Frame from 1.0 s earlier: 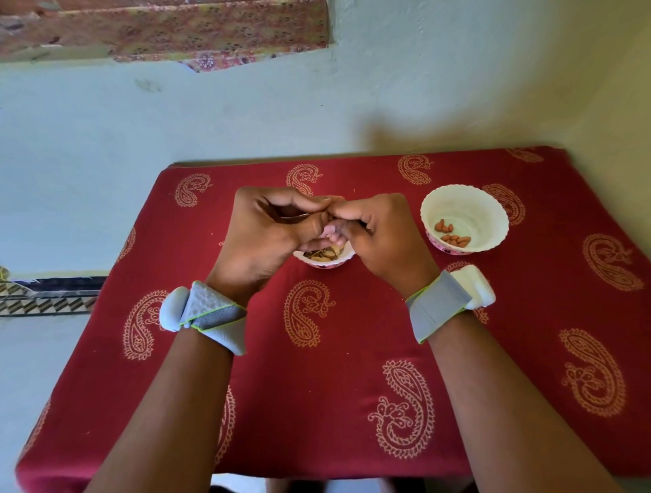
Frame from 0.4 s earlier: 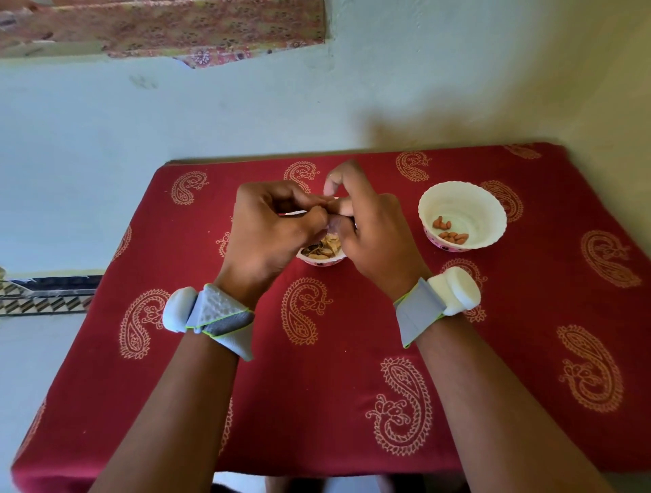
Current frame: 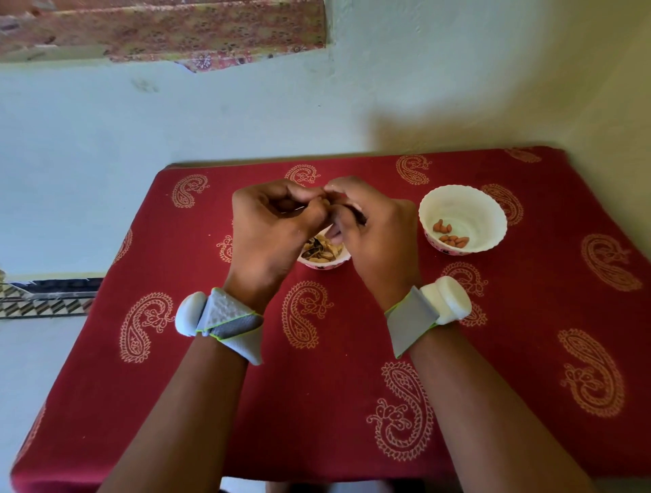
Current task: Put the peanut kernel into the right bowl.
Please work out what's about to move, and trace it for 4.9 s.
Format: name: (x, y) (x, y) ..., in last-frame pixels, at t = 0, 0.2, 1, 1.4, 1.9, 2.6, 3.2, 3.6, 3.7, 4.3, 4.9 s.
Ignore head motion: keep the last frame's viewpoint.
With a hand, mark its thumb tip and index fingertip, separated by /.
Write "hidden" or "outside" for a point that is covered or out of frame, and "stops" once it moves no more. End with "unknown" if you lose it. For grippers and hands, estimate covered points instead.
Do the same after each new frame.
left hand: (320, 206)/(322, 203) (319, 206)/(321, 204) (325, 213)/(321, 217) (328, 214)/(327, 217) (330, 215)/(328, 220) (328, 217)/(328, 223) (326, 211)/(323, 208) (329, 217)/(333, 223) (327, 216)/(331, 222) (320, 204)/(330, 204) (310, 193)/(320, 197)
right hand: (344, 203)/(333, 186) (342, 203)/(328, 184) (351, 222)/(340, 221) (354, 222)/(341, 221) (354, 228)/(344, 227) (341, 219)/(338, 227) (357, 216)/(336, 198) (356, 218)/(337, 206) (358, 218)/(339, 205) (343, 216)/(338, 197) (337, 211)/(338, 197)

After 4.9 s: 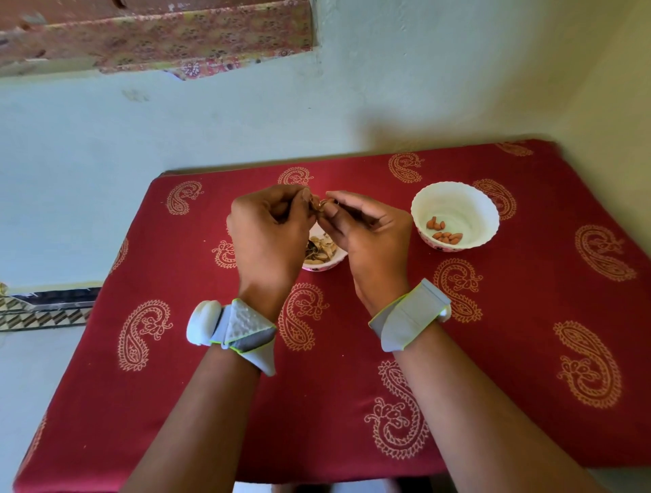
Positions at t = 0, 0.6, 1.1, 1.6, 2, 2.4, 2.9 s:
tan peanut shell: (318, 203) (320, 203) (324, 199) (309, 200) (303, 207) hidden hidden
reddish-brown peanut kernels: hidden hidden hidden hidden (297, 230) (266, 227) (383, 194)
left hand: (300, 196)/(311, 199) (308, 195)/(318, 193) (290, 194)/(304, 192) (262, 172)/(315, 183) (264, 188)/(325, 176) (234, 190)/(281, 169) (365, 147)/(419, 144)
right hand: (329, 212)/(330, 198) (328, 210)/(327, 197) (332, 208)/(334, 194) (327, 205)/(317, 193) (325, 208)/(314, 202) (335, 221)/(318, 213) (476, 177)/(469, 174)

